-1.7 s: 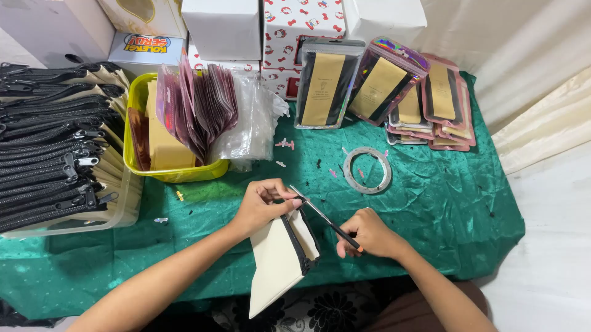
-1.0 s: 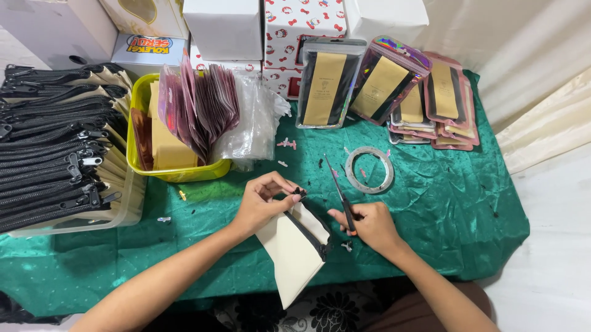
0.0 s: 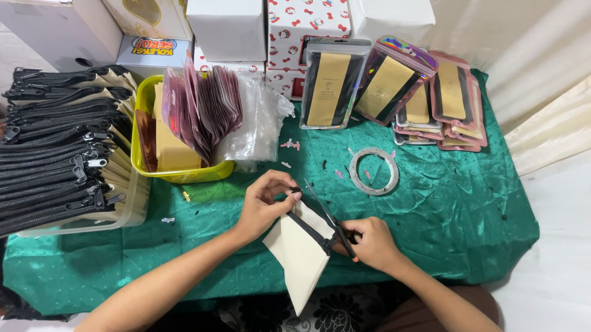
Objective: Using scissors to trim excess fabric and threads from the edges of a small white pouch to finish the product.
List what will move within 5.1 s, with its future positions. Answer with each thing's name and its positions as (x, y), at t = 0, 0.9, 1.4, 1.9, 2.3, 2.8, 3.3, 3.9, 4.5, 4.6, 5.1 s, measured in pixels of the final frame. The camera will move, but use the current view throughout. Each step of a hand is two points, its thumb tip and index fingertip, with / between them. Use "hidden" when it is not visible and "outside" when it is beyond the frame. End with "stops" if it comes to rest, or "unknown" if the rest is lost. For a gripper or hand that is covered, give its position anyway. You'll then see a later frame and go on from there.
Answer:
cream pouch with black zipper: (299, 252) (294, 267) stops
black and orange scissors: (333, 224) (344, 211) (349, 202) (348, 202) (350, 200) (349, 200) (350, 199) (348, 197) (353, 194) stops
left hand: (298, 195)/(294, 183) (313, 218)/(309, 213) (315, 220)/(313, 212) (316, 223)/(319, 206) (316, 220)/(319, 208) (314, 217)/(311, 208) (315, 219)/(315, 208) stops
right hand: (328, 241)/(355, 244) (321, 220)/(323, 207) (322, 216)/(323, 211) (322, 215)/(324, 211) (323, 215)/(324, 210) (322, 218)/(324, 209) (320, 217)/(320, 209) (320, 214)/(319, 207) (327, 208)/(327, 204) (327, 210)/(326, 204) (325, 211)/(326, 209)

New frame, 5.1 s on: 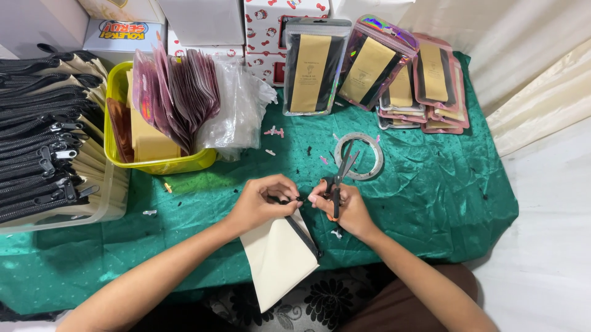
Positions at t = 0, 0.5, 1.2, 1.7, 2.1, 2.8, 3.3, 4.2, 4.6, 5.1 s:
cream pouch with black zipper: (279, 256) (281, 257) (274, 244) (275, 245) (275, 246) (270, 257) (266, 258) (262, 257) stops
black and orange scissors: (338, 180) (342, 183) (323, 205) (319, 211) (318, 211) (322, 219) stops
left hand: (302, 205)/(300, 192) (302, 205)/(302, 194) (289, 194)/(283, 187) (289, 195)/(282, 192) (289, 196)/(283, 191) (294, 207)/(286, 202) stops
right hand: (310, 197)/(311, 195) (308, 203)/(309, 197) (320, 242)/(341, 234) (317, 246)/(346, 234) (318, 244)/(347, 235) (324, 257)/(350, 248) (328, 260)/(354, 245) (327, 262)/(350, 249) (324, 255)/(348, 251) (327, 261)/(351, 252)

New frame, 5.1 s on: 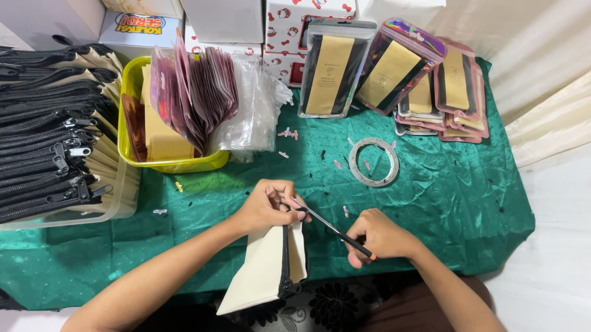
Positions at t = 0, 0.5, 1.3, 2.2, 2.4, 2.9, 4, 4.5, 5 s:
cream pouch with black zipper: (271, 264) (273, 261) (277, 255) (279, 253) (282, 250) (288, 243) (286, 240) (293, 239) (298, 241)
black and orange scissors: (336, 231) (341, 223) (334, 221) (337, 214) stops
left hand: (306, 215)/(297, 209) (308, 214)/(300, 208) (305, 204)/(297, 200) (306, 205)/(299, 200) (305, 197)/(299, 192) (305, 193)/(297, 187) (298, 188)/(291, 185) (298, 185)/(299, 167) (299, 187)/(301, 174)
right hand: (339, 270)/(363, 260) (341, 257)/(360, 257) (333, 254)/(356, 257) (334, 250)/(359, 253) (331, 251)/(354, 249) (327, 247)/(349, 250) (324, 241)/(351, 253) stops

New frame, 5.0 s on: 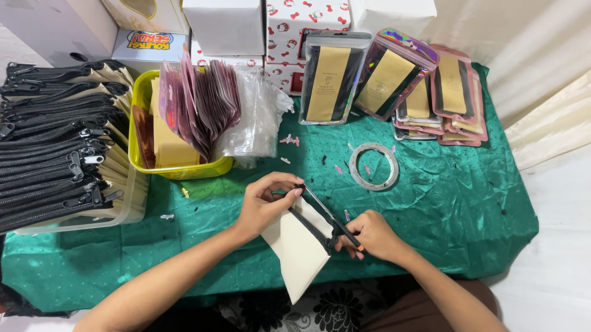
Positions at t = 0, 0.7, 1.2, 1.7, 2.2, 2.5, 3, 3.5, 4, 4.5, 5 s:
cream pouch with black zipper: (299, 243) (295, 244) (296, 245) (295, 247) (294, 247) (295, 247) (294, 247) (294, 247) (293, 247) (292, 253) (291, 253)
black and orange scissors: (334, 219) (332, 220) (341, 204) (332, 224) (327, 224) (326, 222) (330, 219) (328, 217) (363, 193) (345, 210) (350, 224)
left hand: (300, 191)/(301, 178) (298, 194)/(296, 185) (302, 195)/(298, 188) (298, 197)/(296, 188) (299, 197)/(295, 190) (299, 198)/(293, 190) (299, 195)/(293, 185) (299, 197)/(292, 191) (302, 197)/(295, 189) (304, 201)/(297, 193) (304, 201)/(298, 193)
right hand: (326, 242)/(351, 256) (329, 250)/(351, 257) (332, 229)/(349, 247) (322, 250)/(352, 247) (333, 243)/(353, 247) (340, 237)/(350, 245) (329, 239)/(357, 244) (335, 236)/(361, 242) (348, 215)/(364, 220) (361, 234)/(370, 212) (376, 252)/(372, 231)

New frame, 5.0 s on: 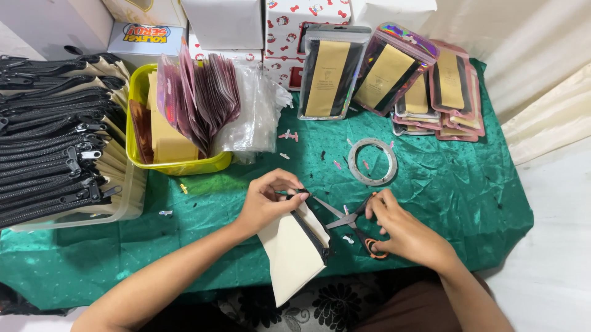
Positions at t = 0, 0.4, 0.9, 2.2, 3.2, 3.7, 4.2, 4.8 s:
cream pouch with black zipper: (293, 248) (293, 249) (294, 247) (299, 233) (298, 260) (300, 264) stops
black and orange scissors: (350, 219) (355, 218) (355, 218) (374, 211) (339, 225) (332, 222) stops
left hand: (305, 197)/(299, 188) (303, 197)/(299, 188) (305, 195)/(301, 188) (291, 181)/(289, 171) (306, 211)/(300, 205) (309, 213)/(306, 204) stops
right hand: (376, 246)/(372, 226) outside (371, 241)/(359, 234) (401, 213)/(390, 195) (334, 249)/(345, 223) (351, 238)/(340, 217) (344, 238)/(338, 219) (349, 239)/(339, 223)

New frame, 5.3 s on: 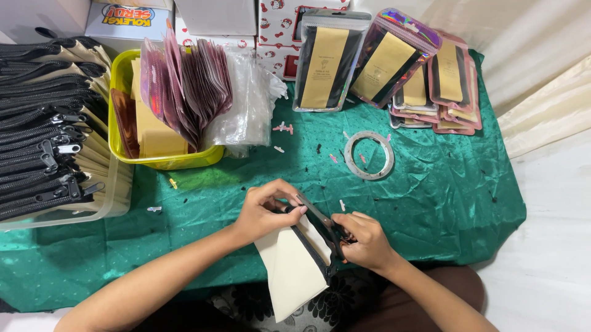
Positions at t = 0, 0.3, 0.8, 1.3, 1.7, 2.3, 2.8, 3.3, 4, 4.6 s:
right hand: (329, 235)/(333, 222) (326, 239)/(334, 222) (327, 237)/(332, 223) (321, 243)/(332, 225) (322, 241)/(333, 225) (319, 249)/(331, 226) (319, 246)/(332, 227) (319, 247)/(332, 227) (331, 252)/(330, 228) (325, 239)/(337, 224)

